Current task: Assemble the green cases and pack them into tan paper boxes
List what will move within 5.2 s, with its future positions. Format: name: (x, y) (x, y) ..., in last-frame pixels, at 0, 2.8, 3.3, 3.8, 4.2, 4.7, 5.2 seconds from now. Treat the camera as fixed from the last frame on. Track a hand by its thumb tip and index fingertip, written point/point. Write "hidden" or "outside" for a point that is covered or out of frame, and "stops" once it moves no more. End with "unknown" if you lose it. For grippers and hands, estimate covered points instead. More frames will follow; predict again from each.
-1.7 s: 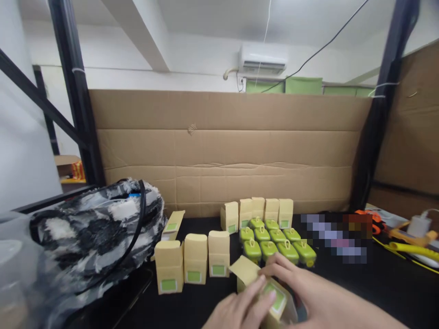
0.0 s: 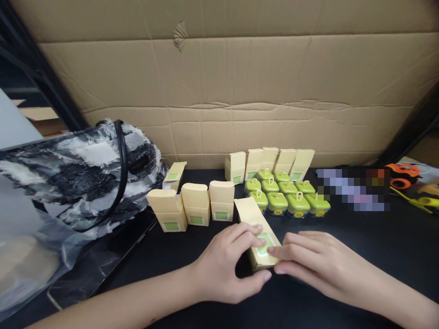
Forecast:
tan paper box with green label: (261, 243) (217, 168) stops
tan paper box with green label: (174, 176) (172, 168) (254, 211) (261, 251) (271, 263) (269, 255) (254, 240)
right hand: (281, 265)/(272, 258) (163, 170)/(165, 169) (283, 200)/(256, 187) (281, 296)/(268, 262) (291, 302)/(277, 276) (292, 306)/(278, 272) (292, 290)/(265, 280)

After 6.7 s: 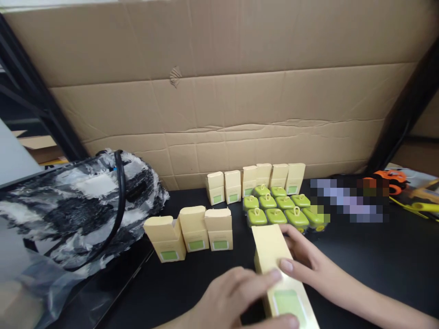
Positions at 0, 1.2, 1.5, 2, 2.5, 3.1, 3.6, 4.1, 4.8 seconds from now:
tan paper box with green label: (283, 288) (275, 283) (276, 282) (277, 297) (272, 297) (275, 290) (275, 285) (274, 282) (275, 278)
green case with loop: (315, 218) (322, 227) (328, 241) (277, 268) (286, 281) (273, 279) (272, 275) (272, 287) hidden
left hand: (273, 328)/(296, 317) (270, 316)/(252, 258) (271, 315)/(251, 260) (277, 314)/(253, 272) outside/(246, 270) (277, 322)/(249, 271) outside/(239, 256) (264, 315)/(263, 265) (268, 308)/(258, 259)
right hand: (281, 259)/(268, 229) (319, 231)/(328, 223) (337, 255)/(315, 230) (277, 290)/(268, 242) (287, 294)/(273, 257) (282, 279)/(276, 290) (298, 290)/(290, 267) outside/(284, 286) (277, 247)/(270, 252)

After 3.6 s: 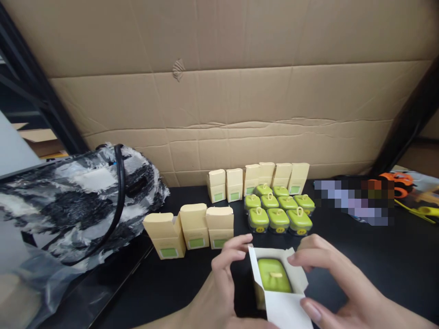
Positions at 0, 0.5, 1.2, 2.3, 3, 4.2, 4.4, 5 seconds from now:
tan paper box with green label: (276, 286) (276, 283) (277, 279) (275, 279) (175, 186) (176, 194) stops
tan paper box with green label: (220, 228) (220, 228) (220, 228) (220, 228) (220, 228) (253, 264) (266, 275) (267, 280)
green case with loop: (274, 276) (274, 288) hidden hidden hidden hidden hidden hidden
left hand: outside/(241, 256) (265, 317)/(265, 265) (269, 309)/(260, 259) (269, 315)/(248, 245) (260, 314)/(255, 262) (253, 302)/(245, 285) (262, 295)/(247, 241) (253, 304)/(241, 266)
right hand: (302, 292)/(294, 268) outside/(288, 289) (280, 248)/(272, 252) (283, 294)/(275, 267) (170, 177)/(172, 172) (264, 284)/(245, 223) (281, 303)/(262, 237) (283, 318)/(305, 296)

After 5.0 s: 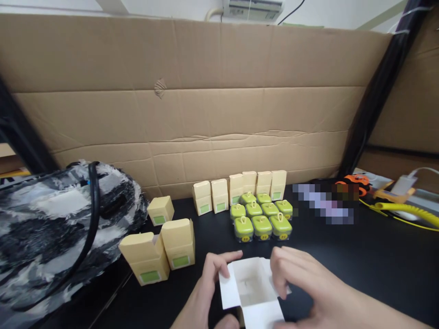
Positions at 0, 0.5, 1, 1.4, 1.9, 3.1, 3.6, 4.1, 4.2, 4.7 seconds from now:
tan paper box with green label: (252, 292) (253, 291) (253, 294) (256, 294) (254, 295) (259, 289) (257, 288) (257, 289) (257, 290) (238, 207)
green case with loop: (281, 226) (280, 225) (291, 232) (264, 243) (256, 283) hidden hidden hidden hidden hidden
left hand: (236, 321)/(227, 282) (257, 319)/(226, 281) (250, 321)/(228, 275) (257, 324)/(228, 279) outside/(232, 281) outside/(248, 301) (250, 318)/(236, 264) (248, 315)/(241, 272) (247, 315)/(239, 271) (241, 306)/(231, 259)
right hand: outside/(286, 303) (281, 227)/(278, 215) (288, 239)/(294, 233) (272, 256)/(273, 232) (258, 301)/(252, 291) (281, 272)/(272, 263) (259, 256)/(259, 264) (256, 257)/(257, 261) (261, 264)/(256, 261) (235, 215)/(237, 197)

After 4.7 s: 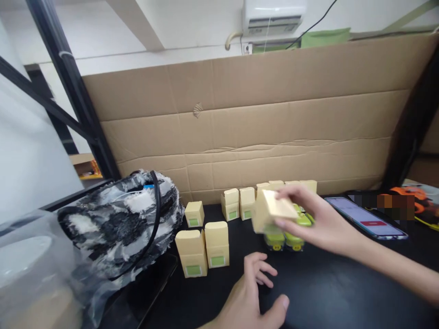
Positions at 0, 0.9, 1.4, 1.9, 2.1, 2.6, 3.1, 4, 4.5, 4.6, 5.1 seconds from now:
tan paper box with green label: (273, 212) (206, 214) (211, 211) stops
tan paper box with green label: (217, 245) (217, 245) (240, 255) (275, 281) (280, 292) (279, 297) (280, 295) (289, 305) (287, 297) (287, 297) (286, 288)
green case with loop: (295, 240) (295, 240) (295, 240) (295, 240) (295, 240) (295, 240) (300, 238) (289, 269) (284, 281) (284, 282) (289, 279)
right hand: (273, 219)/(274, 202) (201, 207)/(199, 199) (252, 262)/(242, 236) (303, 307)/(294, 282) (307, 312)/(296, 287) outside/(287, 320) (301, 245)/(303, 236) (296, 288)/(291, 262) (292, 296)/(285, 289) (296, 293)/(283, 272) (311, 321)/(298, 282)

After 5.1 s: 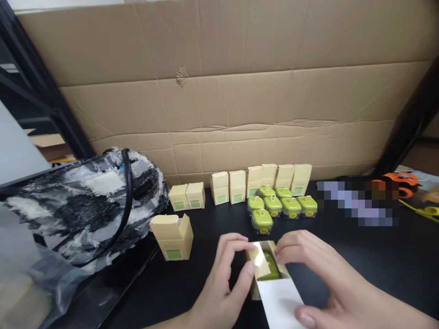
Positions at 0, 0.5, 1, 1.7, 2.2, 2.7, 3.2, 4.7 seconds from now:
tan paper box with green label: (268, 272) (270, 272) (268, 270) (267, 270) (265, 270) (214, 193) (172, 208) (167, 212)
tan paper box with green label: (172, 237) (172, 237) (172, 237) (172, 237) (172, 237) (172, 237) (172, 237) (249, 247)
left hand: (247, 262)/(254, 253) (252, 265)/(257, 255) (264, 285)/(253, 241) (262, 280)/(258, 246) (261, 276)/(259, 239) (235, 243)/(236, 234) (236, 244)/(239, 240) unknown
right hand: (289, 312)/(279, 271) (291, 277)/(285, 252) (275, 250)/(263, 245) (275, 249)/(263, 240) (275, 286)/(258, 243) (225, 206)/(217, 183) (169, 206)/(170, 198) (258, 272)/(245, 243)

